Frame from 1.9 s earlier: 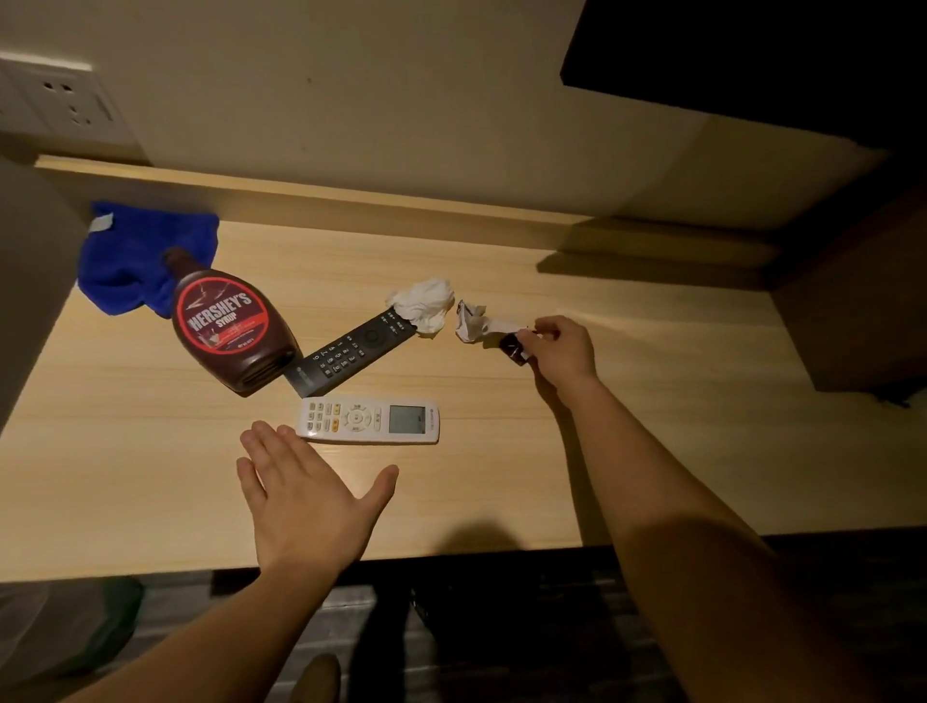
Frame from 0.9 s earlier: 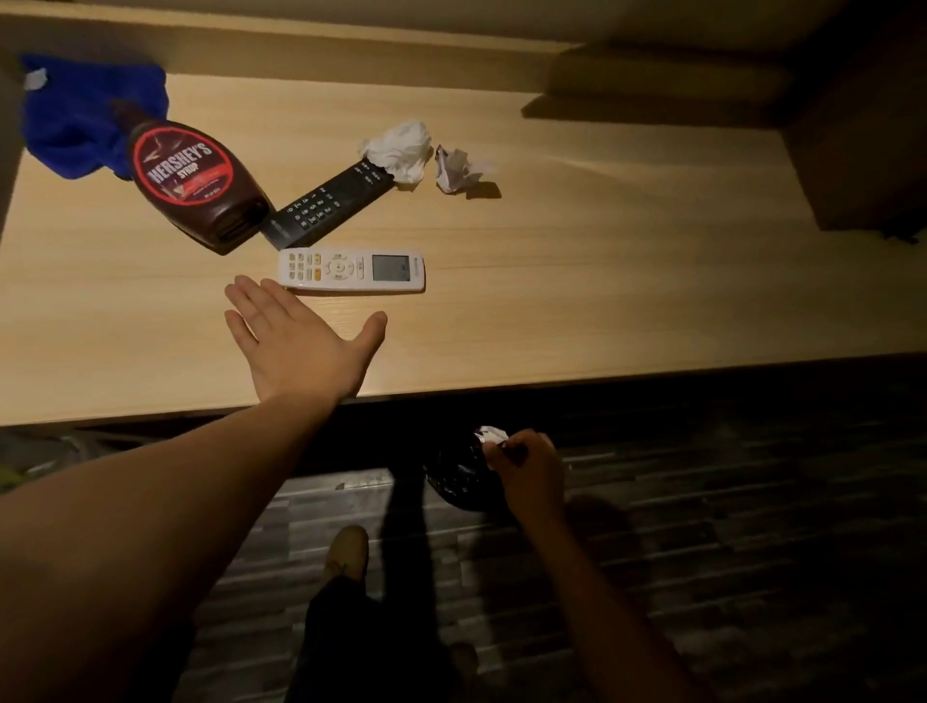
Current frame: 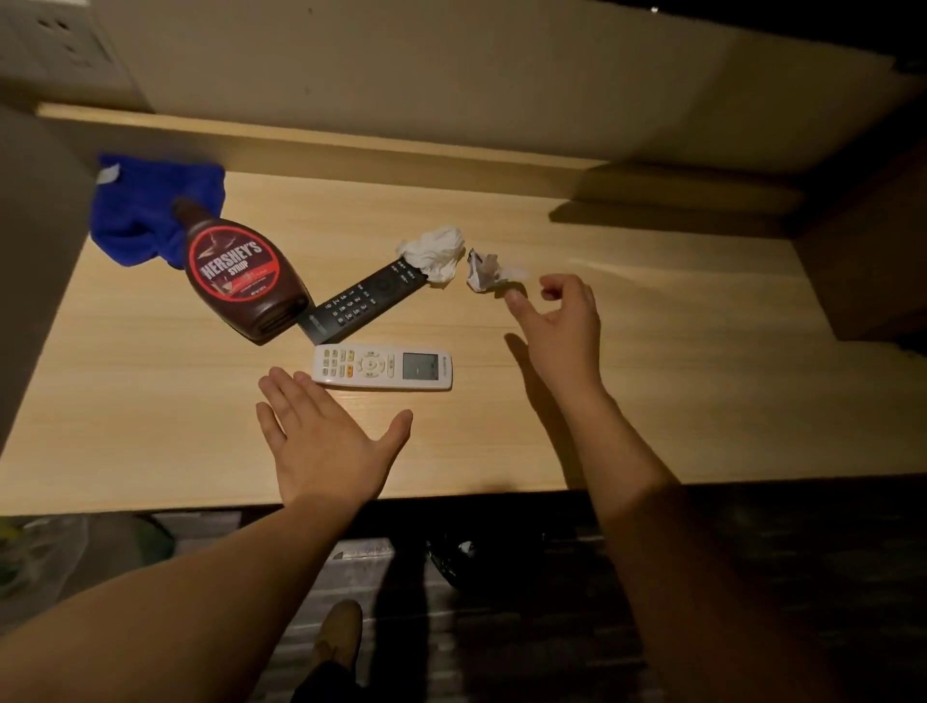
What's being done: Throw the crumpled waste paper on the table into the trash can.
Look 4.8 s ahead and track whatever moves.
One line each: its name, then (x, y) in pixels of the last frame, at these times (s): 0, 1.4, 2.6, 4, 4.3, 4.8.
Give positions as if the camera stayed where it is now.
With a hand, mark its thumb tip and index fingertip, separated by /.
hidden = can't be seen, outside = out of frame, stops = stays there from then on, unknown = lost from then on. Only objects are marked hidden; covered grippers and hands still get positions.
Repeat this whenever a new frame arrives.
small grayish crumpled paper: (488, 272) (517, 538) hidden hidden hidden hidden
white crumpled tissue: (435, 252) (435, 252) (433, 251) (492, 530) (476, 546) (476, 546)
right hand: (515, 291)/(538, 280) (509, 552)/(516, 552) (436, 254)/(463, 237) (505, 532)/(512, 541) (518, 555)/(528, 549) (488, 525)/(492, 522)

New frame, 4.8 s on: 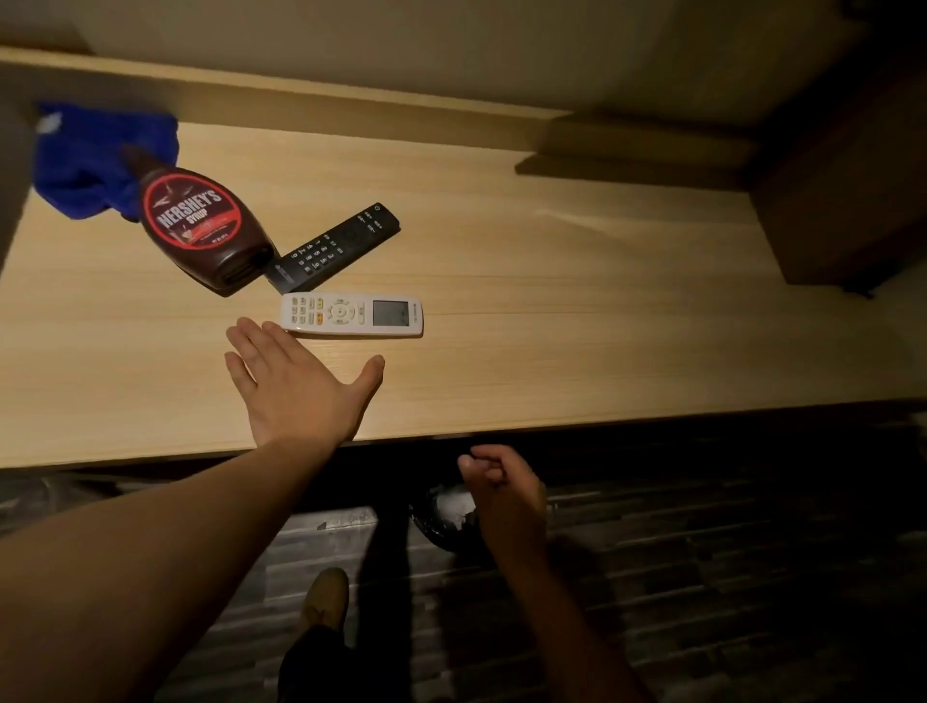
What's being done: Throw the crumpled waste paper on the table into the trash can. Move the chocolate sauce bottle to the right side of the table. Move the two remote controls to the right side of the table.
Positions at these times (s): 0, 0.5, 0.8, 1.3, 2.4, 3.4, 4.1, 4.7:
Hershey's chocolate syrup bottle: (198, 220) (198, 220) (198, 220) (195, 215) (316, 82) (575, 152) (572, 138) (572, 138)
left hand: (373, 353)/(256, 326) (353, 346)/(258, 324) (234, 305)/(218, 310) (168, 207)/(164, 236) (287, 69)/(281, 65) (551, 139)/(553, 130) (479, 133)/(458, 123) (242, 255)/(213, 264)
right hand: (463, 464)/(467, 460) (383, 251)/(393, 257) (273, 167)/(298, 176) (210, 215)/(254, 223) (342, 129)/(360, 116) (562, 199)/(585, 174) (532, 214)/(553, 214) (400, 283)/(426, 314)

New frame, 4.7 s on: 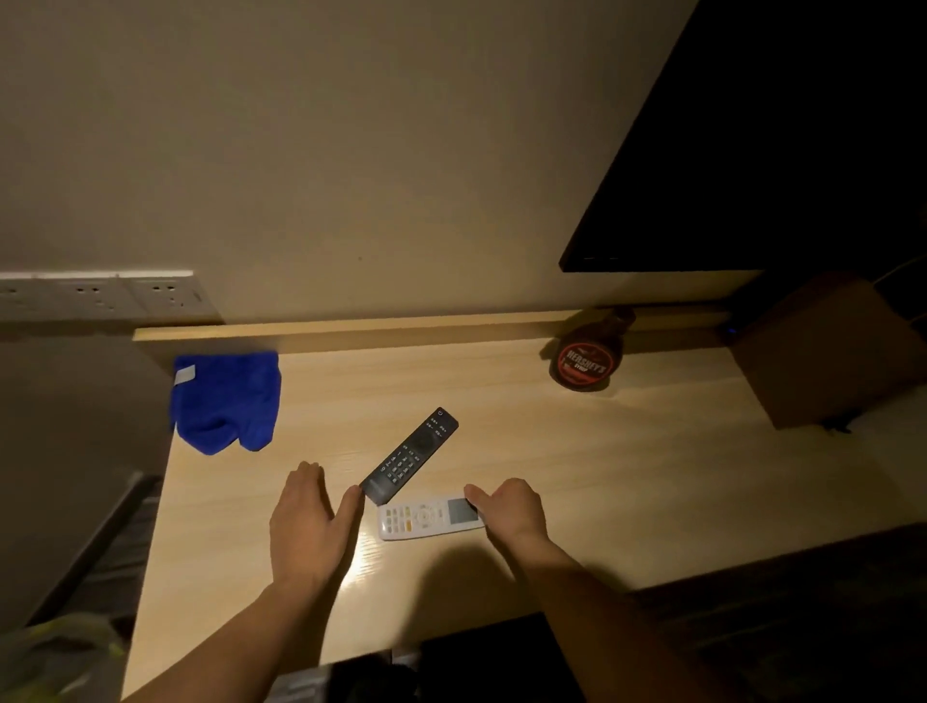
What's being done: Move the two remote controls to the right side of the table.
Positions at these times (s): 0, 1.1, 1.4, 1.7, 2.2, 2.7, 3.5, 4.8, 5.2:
white remote control: (433, 516) (502, 497) (560, 448) (565, 431) (572, 425) stops
black remote control: (410, 455) (410, 455) (410, 455) (410, 455) (410, 455) (410, 455) (404, 454) (604, 427) (602, 424)
left hand: (350, 486)/(329, 497) (359, 512)/(307, 485) stops
right hand: (469, 487)/(490, 508) (506, 482)/(514, 487) (565, 440)/(569, 441) (566, 422)/(569, 427) (581, 414)/(577, 419) (464, 433)/(471, 466) (401, 461)/(416, 472) (611, 436)/(613, 436) (613, 430)/(612, 433)

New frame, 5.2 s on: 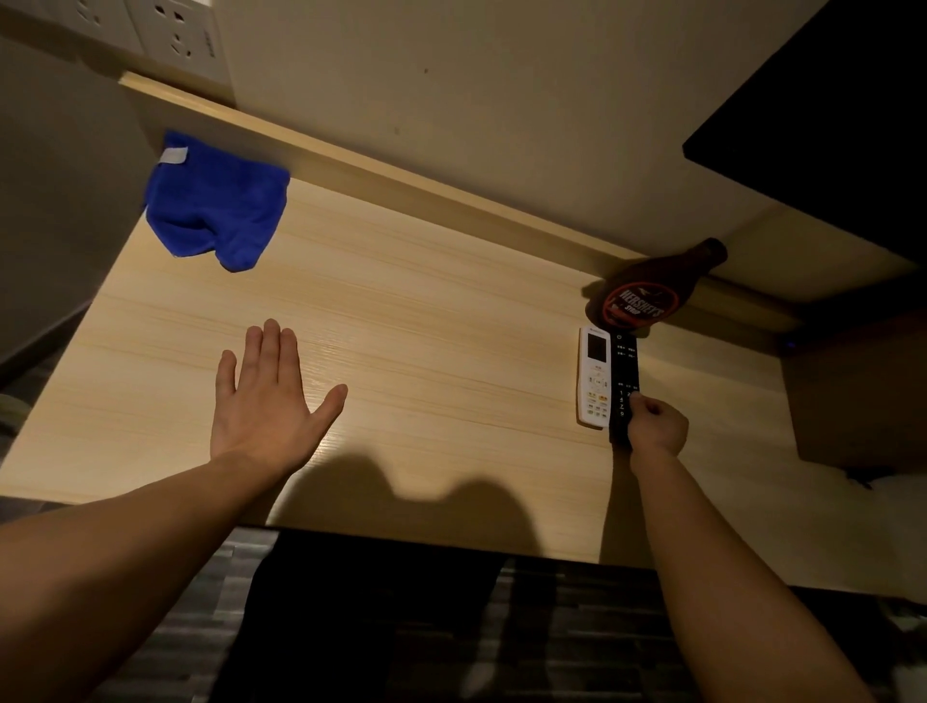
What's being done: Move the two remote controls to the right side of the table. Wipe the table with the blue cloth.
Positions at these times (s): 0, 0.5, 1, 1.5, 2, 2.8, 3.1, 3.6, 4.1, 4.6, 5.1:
blue cloth: (216, 200) (216, 200) (214, 187) (225, 204) (195, 269) (118, 436) (96, 460) (260, 228) (284, 229) (293, 228) (290, 323)
left hand: (336, 379)/(278, 329) (334, 377)/(279, 327) (238, 203)/(219, 182) (272, 209)/(241, 156) (241, 276)/(214, 220) (159, 436)/(139, 374) (123, 450)/(119, 417) (280, 194)/(278, 201) (232, 261)/(186, 206) (213, 243)/(187, 203) (210, 246)/(185, 210)
right hand: (636, 396)/(632, 400) (478, 359)/(497, 337) (308, 337)/(361, 298) (314, 346)/(365, 300) (311, 341)/(362, 299) (308, 350)/(361, 306) (310, 350)/(361, 306) (311, 345)/(360, 299) (303, 302)/(343, 277) (214, 223)/(243, 178) (205, 342)/(251, 270)

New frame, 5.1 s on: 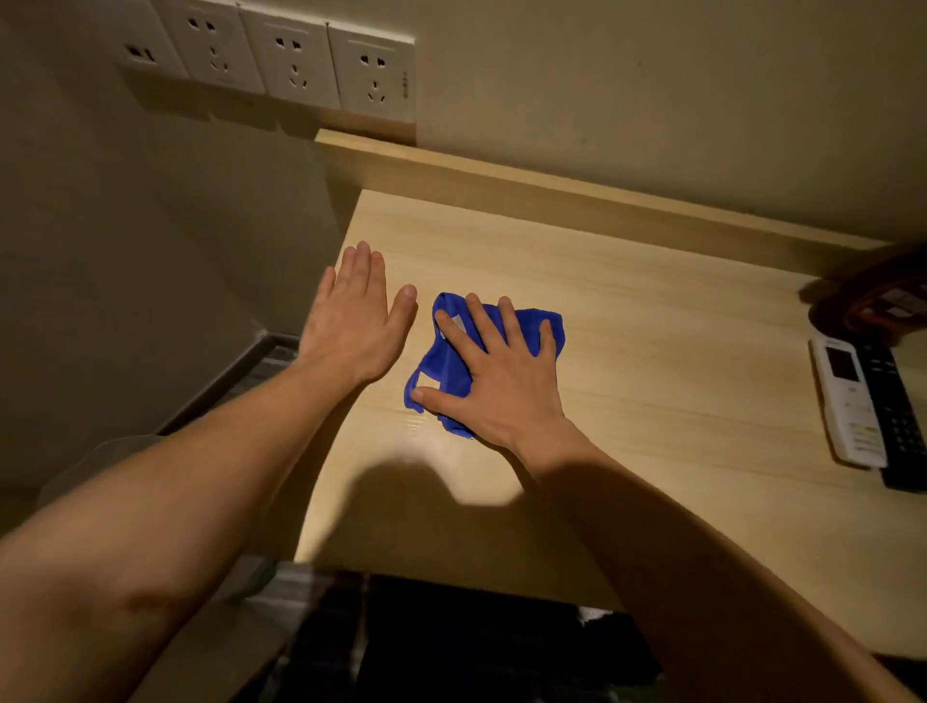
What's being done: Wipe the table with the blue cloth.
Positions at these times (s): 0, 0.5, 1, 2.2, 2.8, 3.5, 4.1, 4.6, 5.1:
blue cloth: (490, 359) (479, 481) (467, 538) (562, 298) (571, 471) (617, 552) (635, 287) (646, 314) (668, 420)
left hand: (408, 285)/(373, 252) (411, 294)/(370, 255) (461, 335)/(411, 283) (468, 338)/(414, 278) (470, 341)/(411, 282) (598, 391)/(562, 327) stops
right hand: (415, 386)/(446, 306) (398, 517)/(431, 418) (413, 586)/(408, 531) (500, 322)/(518, 263) (507, 514)/(524, 428) (617, 547)/(602, 503) (617, 272)/(614, 254) (603, 308)/(615, 263) (622, 418)/(636, 360)

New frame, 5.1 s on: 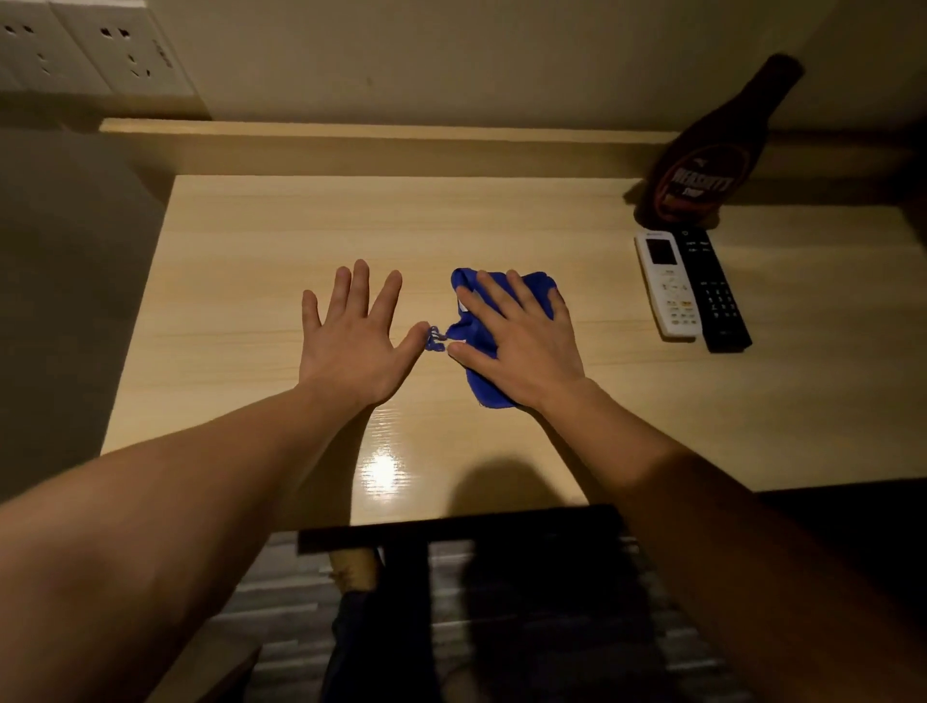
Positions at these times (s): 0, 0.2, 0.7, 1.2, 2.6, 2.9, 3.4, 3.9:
blue cloth: (504, 335) (514, 385) (518, 464) (583, 379) (581, 293) (598, 346) (621, 440) (579, 459)
left hand: (424, 317)/(392, 270) (424, 319)/(392, 268) (430, 314)/(397, 267) (510, 317)/(476, 267) (508, 316)/(475, 266) (510, 318)/(476, 268) (511, 319)/(475, 270) (508, 423)/(519, 442)
right hand: (453, 341)/(467, 286) (460, 391)/(474, 329) (478, 484)/(476, 436) (570, 350)/(558, 331) (532, 297)/(535, 247) (543, 348)/(548, 292) (577, 431)/(568, 379) (562, 456)/(543, 417)

